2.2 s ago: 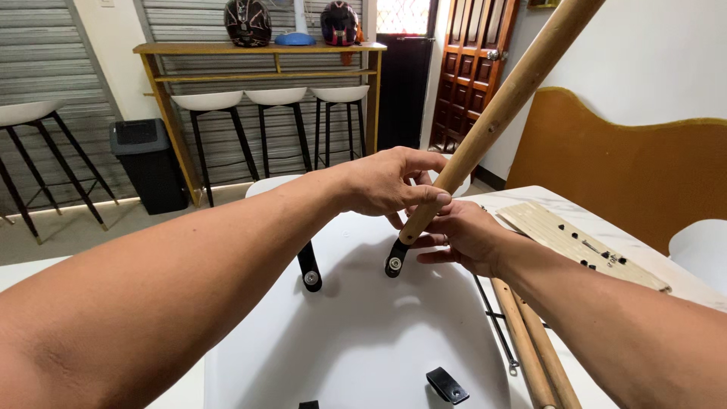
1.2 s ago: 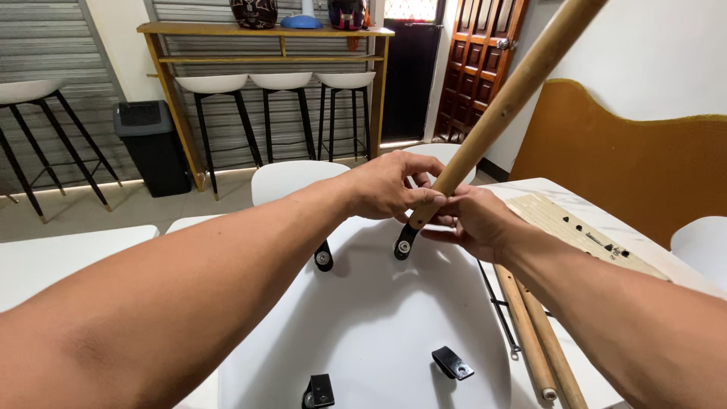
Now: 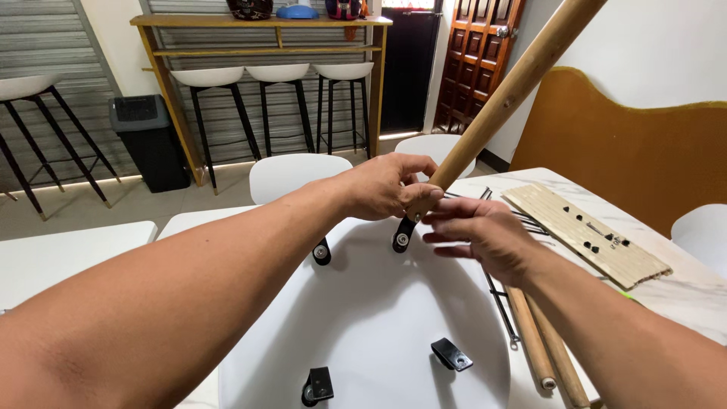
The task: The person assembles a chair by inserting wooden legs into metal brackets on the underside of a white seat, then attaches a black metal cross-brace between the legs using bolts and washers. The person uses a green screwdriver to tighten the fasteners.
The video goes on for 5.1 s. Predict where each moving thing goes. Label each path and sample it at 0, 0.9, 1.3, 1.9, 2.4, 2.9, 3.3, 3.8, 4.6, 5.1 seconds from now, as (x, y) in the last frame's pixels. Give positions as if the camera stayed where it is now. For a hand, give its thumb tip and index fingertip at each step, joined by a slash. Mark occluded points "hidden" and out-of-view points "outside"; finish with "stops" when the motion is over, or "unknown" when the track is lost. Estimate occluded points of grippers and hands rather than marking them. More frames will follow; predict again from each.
wooden chair leg: (500, 109) (498, 111) (517, 115) (504, 106) (512, 106) (507, 102) (530, 115) (556, 170) (510, 270) (512, 285)
left hand: (441, 192)/(441, 188) (440, 195)/(437, 194) (434, 218)/(432, 192) (421, 228)/(420, 182) (415, 226)/(418, 183) (413, 220)/(425, 195) (411, 220)/(426, 195) (410, 226)/(428, 204) (406, 221)/(429, 206) (404, 222)/(428, 204)
right hand: (440, 224)/(428, 210) (482, 230)/(477, 217) (468, 145)/(462, 137) (462, 141)/(455, 143) (467, 142)/(459, 144) (454, 153)/(448, 155) (450, 173)/(450, 180) (456, 196)/(445, 197) (472, 248)/(468, 266) (490, 292)/(483, 300)

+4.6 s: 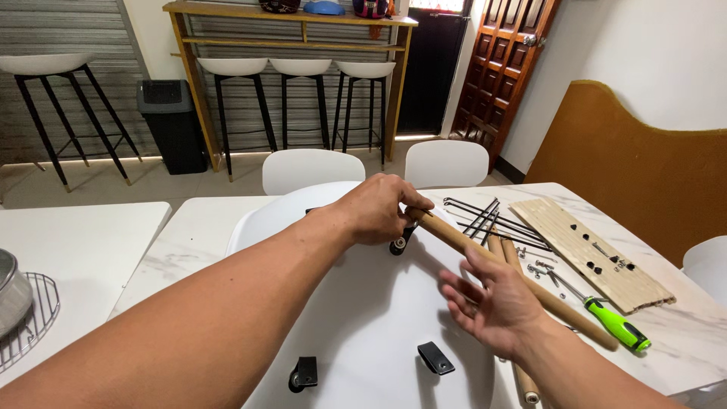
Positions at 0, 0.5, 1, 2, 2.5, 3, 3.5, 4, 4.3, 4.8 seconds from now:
wooden chair leg: (505, 274) (507, 289) (503, 290) (500, 285) (500, 282) (505, 279) (509, 277) (498, 275) (511, 272) (534, 200)
left hand: (408, 220)/(432, 206) (406, 220)/(431, 205) (392, 209)/(416, 193) (418, 190)/(420, 196) (399, 184)/(406, 195) (405, 199)/(408, 199) (405, 205)/(411, 201) (404, 204)/(409, 200) (400, 205)/(406, 201) (394, 212)/(409, 203)
right hand: (470, 250)/(466, 268) (486, 294)/(478, 302) (480, 303)/(471, 310) (615, 312)/(614, 314) (574, 307)/(579, 296) (541, 280)/(540, 273) (527, 252)/(527, 250) (509, 307)/(497, 292) (527, 310)/(524, 301) (651, 268)/(633, 246)

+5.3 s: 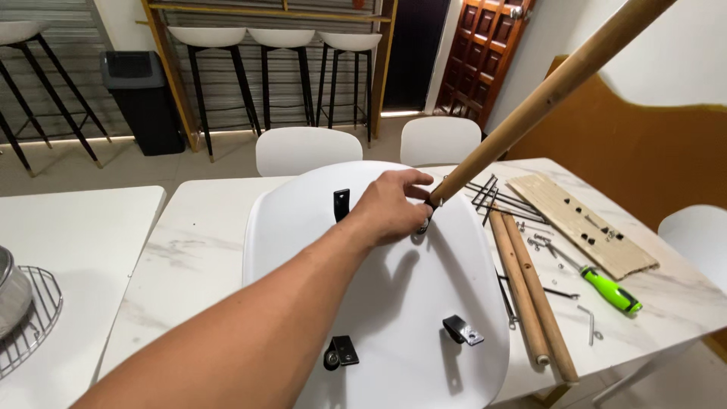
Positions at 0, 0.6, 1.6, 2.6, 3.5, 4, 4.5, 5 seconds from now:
wooden chair leg: (534, 109) (522, 210) (404, 93) (535, 95) (535, 91) (532, 88) (532, 94) (568, 172)
left hand: (423, 213)/(427, 181) (416, 220)/(414, 188) (431, 201)/(415, 164) (447, 194)/(453, 172) (446, 211)/(444, 185) (451, 195)/(444, 190) (428, 215)/(416, 197) (437, 217)/(422, 184)
right hand: (644, 125)/(636, 112) (633, 193)/(597, 194) (481, 104)/(479, 62) (517, 111)/(514, 98) (511, 114)/(506, 104) (511, 112)/(505, 106) (510, 113)/(506, 106) (535, 195)/(531, 192)

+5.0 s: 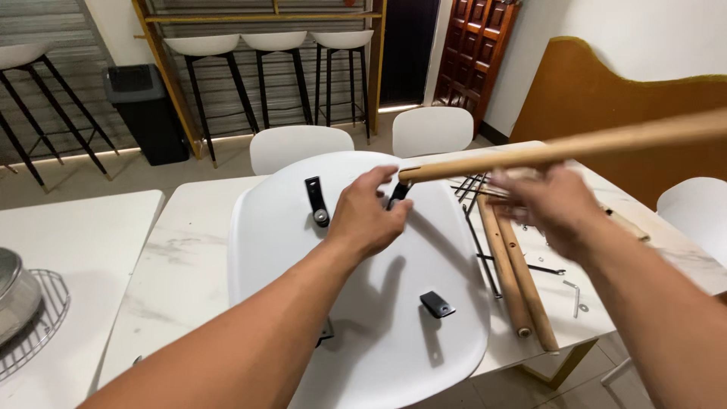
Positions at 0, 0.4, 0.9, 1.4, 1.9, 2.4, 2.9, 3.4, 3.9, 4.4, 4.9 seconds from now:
wooden chair leg: (540, 155) (517, 221) (509, 230) (505, 232) (492, 243) (462, 228) stops
wooden chair leg: (524, 275) (524, 275) (528, 262) (572, 328) outside (531, 372) (530, 343) (551, 256) (552, 202) (477, 167) (425, 67)
left hand: (406, 203)/(393, 172) (422, 187)/(414, 169) (423, 189)/(417, 173) (427, 186)/(423, 167) (428, 191)/(422, 165) (455, 231)/(458, 234) (421, 228)/(422, 224) (372, 227)/(377, 220) (356, 236)/(361, 227) (331, 268)/(332, 254) (322, 189)/(321, 183)
right hand: (500, 177)/(500, 175) (523, 285)/(541, 256) (527, 292)/(537, 285) (593, 386)/(599, 364) outside outside outside outside (590, 197)/(578, 215) (384, 223)/(385, 216) (365, 121)/(371, 115)

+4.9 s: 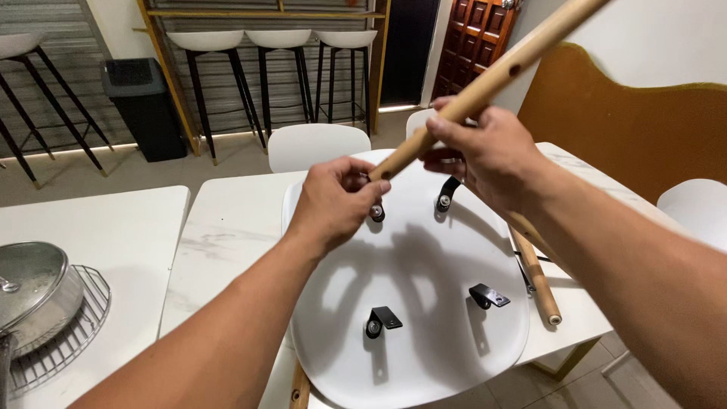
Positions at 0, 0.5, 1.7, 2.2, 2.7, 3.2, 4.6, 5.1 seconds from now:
wooden chair leg: (502, 74) (467, 53) (396, 36) (397, 55) (399, 59) (386, 58) (347, 104) (363, 76)
left hand: (387, 188)/(381, 182) (379, 175)/(363, 169) (382, 182)/(374, 164) (379, 189)/(376, 172) (381, 194)/(379, 178) (383, 180)/(375, 177) (383, 173)/(367, 165) (390, 130)/(377, 132)
right hand: (435, 124)/(433, 118) (406, 104)/(406, 102) (387, 115)/(375, 86) (377, 135)/(372, 110) (383, 143)/(373, 126) (413, 213)/(408, 182) (540, 222)/(536, 221) (459, 119)/(449, 110)

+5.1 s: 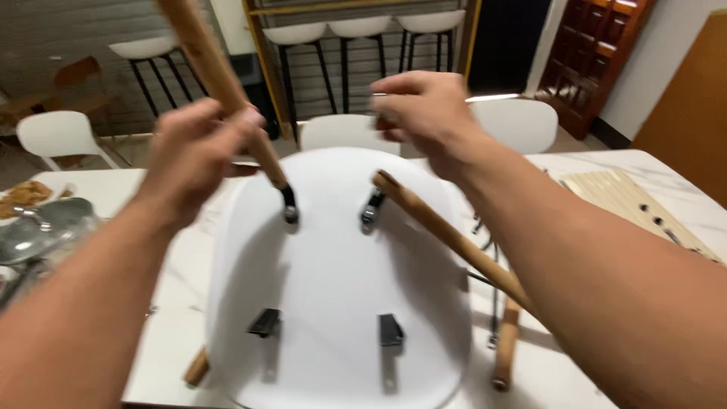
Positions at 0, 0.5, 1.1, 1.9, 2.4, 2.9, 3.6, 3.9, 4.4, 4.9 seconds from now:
wooden chair leg: (210, 62) (242, 52) (226, 55) (223, 64) (218, 63) (223, 62) (212, 71) (218, 71) (221, 72) (235, 61)
small silver bolt: (376, 105) hidden hidden hidden hidden (297, 148) hidden hidden hidden hidden
left hand: (252, 122)/(256, 123) (275, 138)/(280, 134) (275, 143)/(274, 128) (277, 147)/(272, 129) (276, 146)/(272, 130) (282, 150)/(278, 139) (275, 151)/(272, 141) (279, 152)/(273, 132) (292, 180)/(278, 159) (289, 173)/(277, 163)
right hand: (384, 109)/(382, 98) (284, 157)/(281, 157) (287, 151)/(282, 148) (284, 152)/(283, 152) (281, 152)/(283, 150) (297, 150)/(295, 144) (287, 157)/(282, 155) (286, 159)/(277, 162) (289, 164)/(284, 157) (285, 164)/(281, 155)

